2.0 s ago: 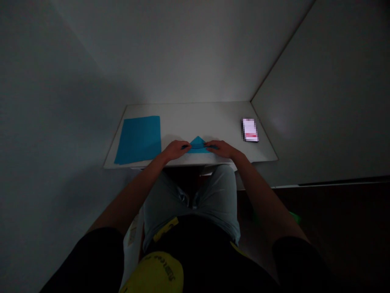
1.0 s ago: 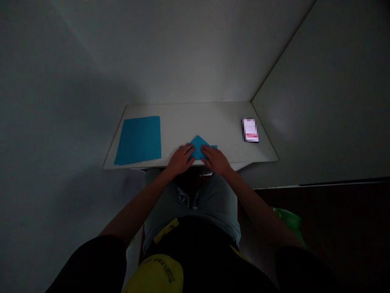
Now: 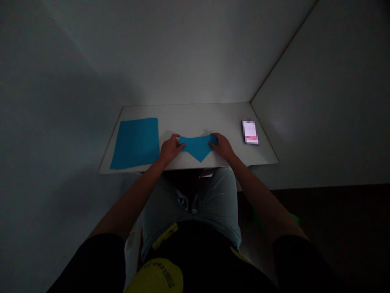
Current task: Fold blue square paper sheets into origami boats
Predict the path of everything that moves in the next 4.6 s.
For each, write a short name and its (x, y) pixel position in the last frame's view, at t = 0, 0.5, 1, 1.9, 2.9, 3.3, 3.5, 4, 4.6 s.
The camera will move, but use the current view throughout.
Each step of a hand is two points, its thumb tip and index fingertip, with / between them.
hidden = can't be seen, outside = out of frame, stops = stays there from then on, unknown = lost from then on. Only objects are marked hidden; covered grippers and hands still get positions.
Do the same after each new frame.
blue paper sheet (origami boat): (199, 147) (199, 154) (200, 158) (200, 159) (199, 157) (199, 156) (196, 158) (199, 158) (198, 142)
left hand: (183, 144)/(180, 137) (184, 167)/(187, 156) (186, 159)/(186, 159) (186, 155)/(185, 146) (185, 151)/(188, 149) (184, 160)/(189, 153) (187, 168)/(188, 156) (185, 156)/(186, 155) (186, 148)/(186, 146)
right hand: (210, 141)/(210, 134) (212, 152)/(207, 150) (211, 169)/(209, 153) (215, 158)/(214, 151) (213, 152)/(211, 148) (215, 158)/(210, 152) (206, 170)/(202, 154) (209, 165)/(207, 159) (210, 145)/(211, 145)

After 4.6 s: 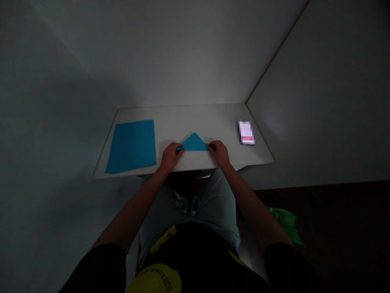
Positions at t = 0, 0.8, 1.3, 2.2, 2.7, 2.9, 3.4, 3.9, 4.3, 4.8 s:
blue paper sheet (origami boat): (194, 143) (195, 145) (198, 145) (195, 149) (195, 154) (195, 154) (195, 155) (194, 165) (195, 149) (195, 151)
left hand: (183, 149)/(183, 147) (182, 150)/(183, 151) (191, 149)/(192, 140) (188, 149)/(190, 143) (188, 153)/(187, 153) (188, 149)/(188, 145) (191, 163)/(196, 151) (187, 166)/(192, 163) (184, 146)/(190, 144) (194, 154)/(193, 149)
right hand: (207, 146)/(208, 146) (207, 153)/(206, 148) (208, 150)/(207, 146) (204, 151)/(200, 145) (202, 151)/(201, 152) (202, 149)/(202, 145) (199, 161)/(194, 151) (204, 166)/(197, 162) (205, 145)/(200, 143) (198, 155)/(197, 149)

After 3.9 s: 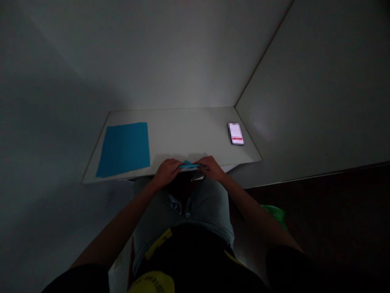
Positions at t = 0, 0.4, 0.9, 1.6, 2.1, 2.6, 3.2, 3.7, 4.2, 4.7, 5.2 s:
blue paper sheet (origami boat): (188, 165) (189, 150) (188, 151) (181, 141) (189, 149) (185, 151) (189, 148) (186, 149) (185, 144) (183, 145) (183, 148)
left hand: (181, 167)/(186, 163) (178, 147)/(183, 145) (188, 155)/(186, 150) (185, 147)/(181, 147) (186, 155)/(187, 152) (178, 151)/(180, 145) (186, 152)/(181, 148) (182, 146)/(181, 146) (173, 141)/(172, 145) (181, 146)/(178, 144) (162, 139)/(167, 150)
right hand: (197, 166)/(191, 163) (198, 146)/(193, 144) (192, 156)/(191, 150) (193, 153)/(193, 148) (188, 151)/(188, 141) (188, 150)/(189, 142) (193, 150)/(190, 143) (187, 147)/(187, 147) (195, 141)/(194, 144) (192, 144)/(196, 143) (193, 147)/(195, 147)

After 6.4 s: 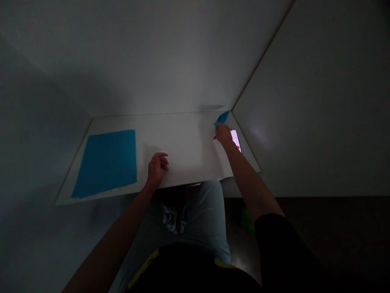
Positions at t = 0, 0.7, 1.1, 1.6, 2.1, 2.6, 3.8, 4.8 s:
blue paper sheet: hidden hidden hidden (116, 163) (115, 159) (147, 141) (176, 164) (181, 164)
stack of blue paper sheets: (108, 162) (108, 162) (110, 169) (105, 173) stops
left hand: (156, 153)/(166, 155) (122, 191)/(117, 177) (116, 197)/(117, 190) (110, 189)/(107, 188) (94, 161)/(95, 159) (123, 111)/(122, 100) (153, 153)/(157, 152) (177, 166)/(174, 153)
right hand: (213, 123)/(216, 126) (191, 164)/(193, 157) (190, 165)/(191, 160) (189, 165)/(189, 161) (168, 173)/(172, 152) (173, 141)/(181, 143) (200, 152)/(194, 153) (188, 163)/(186, 153)

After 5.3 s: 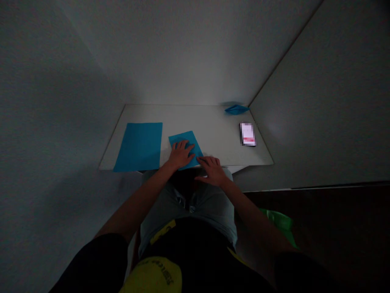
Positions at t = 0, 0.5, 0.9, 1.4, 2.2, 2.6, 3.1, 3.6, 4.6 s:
blue paper sheet: (185, 148) (186, 152) (189, 148) (195, 147) (194, 156) (193, 151) (194, 151) (199, 161) (195, 152)
left hand: (193, 154)/(193, 145) (188, 170)/(192, 163) (178, 134)/(178, 135) (183, 140)/(185, 137) (190, 171)/(191, 157) (188, 158)/(189, 156) (189, 154)/(187, 153) (190, 160)/(195, 155) (182, 147)/(182, 148)
right hand: (194, 178)/(195, 159) (197, 178)/(196, 155) (204, 140)/(204, 134) (205, 141)/(206, 136) (198, 168)/(197, 154) (199, 159)/(196, 154) (201, 155)/(199, 154) (199, 153)/(197, 150) (210, 149)/(209, 148)

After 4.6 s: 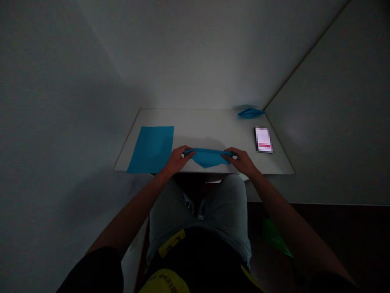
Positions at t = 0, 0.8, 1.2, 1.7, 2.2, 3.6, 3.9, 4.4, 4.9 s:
blue paper sheet: (207, 157) (205, 161) (209, 167) (208, 165) (207, 155) (210, 145) (209, 144) (209, 146) (208, 147)
left hand: (193, 152)/(193, 152) (193, 175)/(197, 162) (194, 166)/(196, 166) (193, 165)/(192, 155) (191, 151)/(194, 150) (196, 145)/(193, 145) (199, 153)/(196, 147) (197, 148)/(195, 149) (199, 152)/(197, 154)
right hand: (222, 155)/(221, 153) (216, 164)/(211, 155) (223, 172)/(217, 164) (221, 163)/(218, 153) (220, 149)/(218, 148) (225, 147)/(226, 145) (221, 149)/(228, 142) (219, 152)/(221, 146) (218, 147)/(215, 144)

